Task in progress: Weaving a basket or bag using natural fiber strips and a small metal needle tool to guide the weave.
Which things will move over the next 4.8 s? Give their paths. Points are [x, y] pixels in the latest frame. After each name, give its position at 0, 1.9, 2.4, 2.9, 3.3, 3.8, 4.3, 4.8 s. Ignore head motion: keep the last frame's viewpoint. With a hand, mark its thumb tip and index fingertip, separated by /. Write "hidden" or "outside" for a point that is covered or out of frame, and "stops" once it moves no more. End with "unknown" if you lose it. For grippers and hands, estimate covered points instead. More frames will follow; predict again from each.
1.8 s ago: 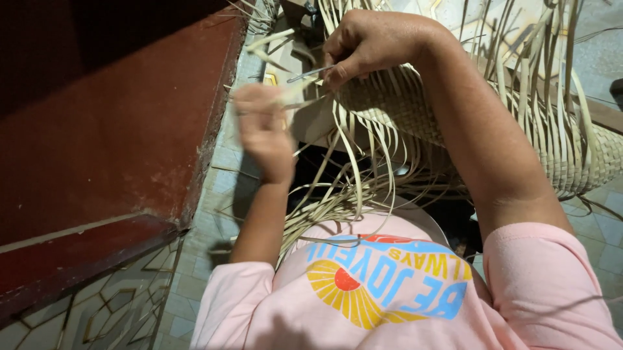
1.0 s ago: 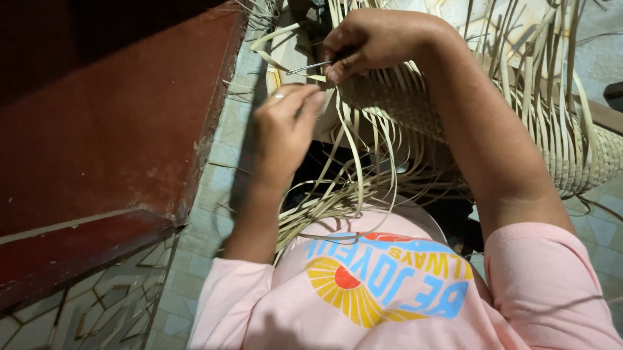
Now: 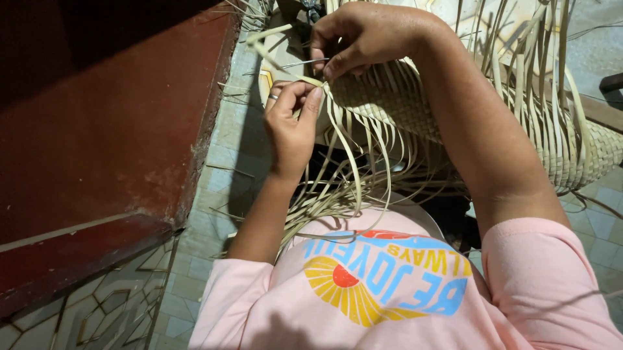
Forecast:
metal needle tool with wooden handle: [350, 56] hidden hidden hidden [395, 76] [399, 91] [406, 106] [400, 121]
long pale fiber strip: [282, 70] hidden hidden hidden [471, 63] [463, 71] [417, 92] [413, 108]
left hand: [316, 90]/[316, 93] [325, 89]/[325, 82] [321, 87]/[325, 82] [325, 89]/[320, 77] [321, 86]/[317, 81] [326, 80]/[330, 91] [315, 90]/[312, 70] [319, 98]/[325, 81]

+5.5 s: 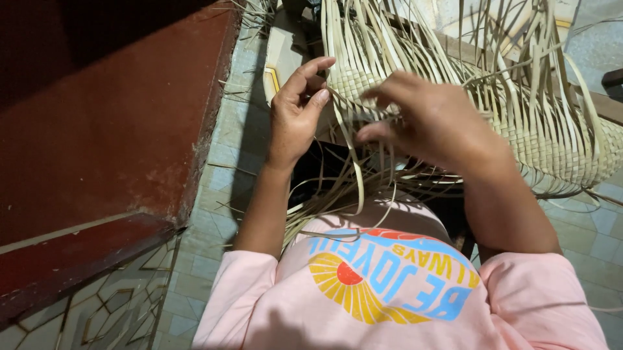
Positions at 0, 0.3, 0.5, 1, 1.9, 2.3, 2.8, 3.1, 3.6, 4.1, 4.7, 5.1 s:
metal needle tool with wooden handle: [428, 109] [451, 89] [404, 102] [398, 45] [403, 48] [402, 50] [401, 50] [402, 51] [404, 48] [403, 52] [416, 76] [426, 109]
long pale fiber strip: [409, 109] [407, 105] [409, 104] [431, 47] [438, 52] [440, 52] [444, 50] [445, 51] [445, 48] [446, 47] [381, 111] [374, 132]
left hand: [326, 92]/[330, 60] [325, 91]/[323, 57] [324, 93]/[318, 59] [318, 89]/[313, 61] [323, 93]/[322, 83] [323, 97]/[325, 91] [309, 93]/[325, 89] [330, 100]/[329, 106] [331, 95]/[319, 85] [333, 87]/[323, 68] [330, 94]/[331, 91] [334, 92]/[328, 81]
right hand: [368, 133]/[367, 98] [383, 85]/[382, 67] [355, 107]/[363, 90] [359, 57]/[379, 50] [359, 58]/[379, 49] [359, 59]/[379, 53] [363, 56]/[377, 50] [365, 58]/[379, 52] [360, 60]/[382, 55] [362, 67]/[390, 60] [373, 99]/[361, 80] [376, 125]/[344, 100]

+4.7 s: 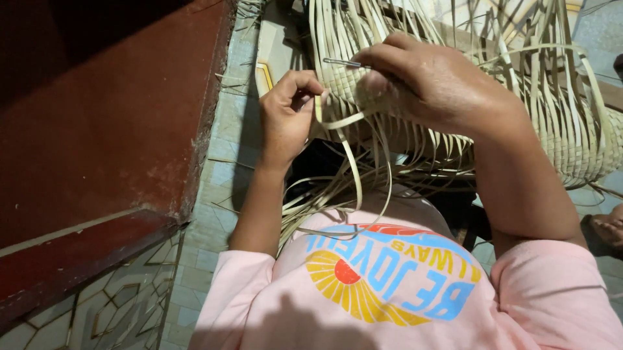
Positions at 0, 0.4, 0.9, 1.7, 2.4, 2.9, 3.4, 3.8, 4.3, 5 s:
metal needle tool with wooden handle: [409, 76] [421, 109] [445, 100] [490, 94] [502, 56] [512, 55] [470, 85] [446, 93] [453, 93] [455, 90]
partly woven fiber basket panel: [467, 119] [465, 121] [465, 121] [466, 118] [462, 117] [462, 115] [460, 114] [454, 118] stops
long pale fiber strip: [375, 111] [368, 133] [377, 126] [420, 92] [422, 57] [390, 59] [383, 117] [374, 163] stops
left hand: [322, 94]/[322, 91] [325, 92]/[318, 81] [329, 95]/[316, 66] [328, 93]/[326, 70] [318, 85]/[326, 73] [320, 87]/[327, 75] [326, 88]/[326, 89] [319, 91]/[321, 77] [325, 85]/[323, 77] [331, 83]/[323, 85]
right hand: [364, 102]/[352, 80] [369, 126]/[336, 100] [385, 110]/[358, 78] [427, 99]/[456, 103] [449, 52]/[475, 62] [451, 58]/[477, 68] [402, 60]/[399, 50] [379, 96]/[360, 77] [388, 89]/[366, 77] [389, 95]/[365, 86]

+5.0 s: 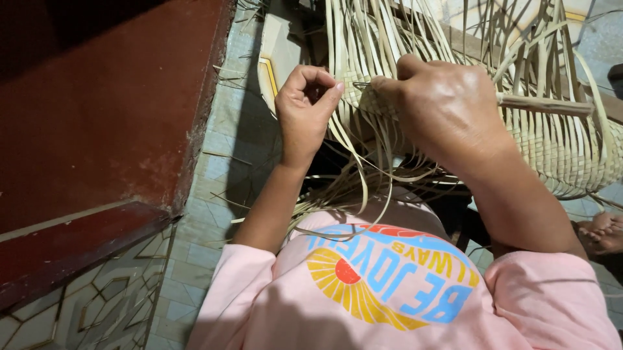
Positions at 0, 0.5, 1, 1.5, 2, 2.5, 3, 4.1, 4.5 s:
metal needle tool with wooden handle: [467, 96] [451, 70] [449, 70] [437, 69] [451, 78] [449, 73] [426, 79] [420, 80] [413, 81]
long pale fiber strip: [380, 170] [386, 170] [388, 168] [379, 172] [372, 179] [372, 177] [364, 177] [366, 160] [338, 152]
left hand: [341, 83]/[333, 85] [345, 80]/[330, 83] [345, 75]/[322, 66] [341, 74]/[332, 67] [336, 74]/[330, 76] [339, 79]/[332, 83] [334, 73]/[335, 78] [341, 96]/[315, 59] [324, 89]/[314, 63]
right hand: [400, 98]/[375, 87] [402, 78]/[379, 77] [399, 76]/[378, 69] [400, 67]/[366, 76] [391, 91]/[360, 85] [405, 85]/[359, 84] [374, 92]/[360, 87] [375, 85]/[374, 81] [374, 88]/[369, 83]

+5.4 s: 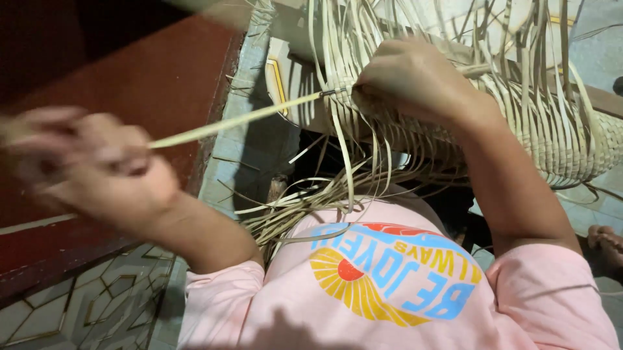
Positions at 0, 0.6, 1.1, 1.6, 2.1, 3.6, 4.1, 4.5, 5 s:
partly woven fiber basket panel: [467, 126] [474, 124] [474, 124] [474, 124] [467, 125] [454, 122] stops
long pale fiber strip: [229, 123] [292, 103] [278, 103] [274, 108] [263, 112] [260, 105] [264, 110] [265, 104] [260, 104]
left hand: [56, 147]/[74, 122] [324, 122]/[326, 118] [279, 126]/[271, 98] [336, 130]/[338, 105] [305, 104]/[313, 101] [339, 129]/[342, 121] [322, 97]/[317, 94] [327, 101]/[320, 98] [320, 98]/[320, 93]
right hand: [366, 90]/[361, 88] [436, 24]/[448, 41] [388, 64]/[396, 55] [347, 112]/[349, 106] [370, 80]/[372, 70] [350, 124]/[355, 113] [373, 89]/[367, 78] [374, 78]/[363, 76] [374, 77]/[364, 78]

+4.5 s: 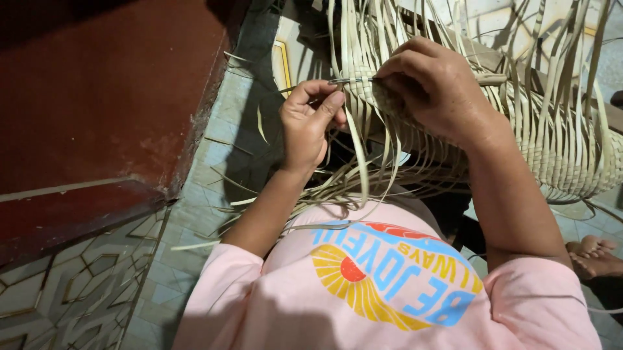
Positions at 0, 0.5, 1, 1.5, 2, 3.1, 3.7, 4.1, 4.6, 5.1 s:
metal needle tool with wooden handle: [421, 80] [419, 79] [421, 82] [422, 81] [424, 82] [463, 88] [584, 54] [445, 85] [611, 59] [599, 60]
partly woven fiber basket panel: [475, 132] [474, 131] [476, 133] [476, 132] [478, 133] [476, 132] [479, 126] [476, 129] [464, 122] [468, 122]
long pale fiber strip: [274, 93] [270, 93] [268, 93] [268, 94] [275, 94] [304, 116] [399, 81] [377, 82] [457, 68] [462, 61]
left hand: [339, 96]/[332, 91] [333, 91]/[333, 86] [330, 90]/[331, 86] [331, 91]/[329, 88] [335, 86]/[340, 74] [363, 74]/[325, 73] [359, 78]/[314, 66] [358, 76]/[329, 75] [359, 78]/[319, 72] [359, 62]/[326, 83]
right hand: [392, 76]/[381, 73] [392, 74]/[382, 74] [390, 77]/[380, 77] [390, 78]/[380, 78] [388, 84]/[377, 75] [424, 96]/[395, 72] [533, 57]/[535, 48] [381, 83]/[385, 74] [568, 53]/[567, 53] [574, 55]/[580, 53]

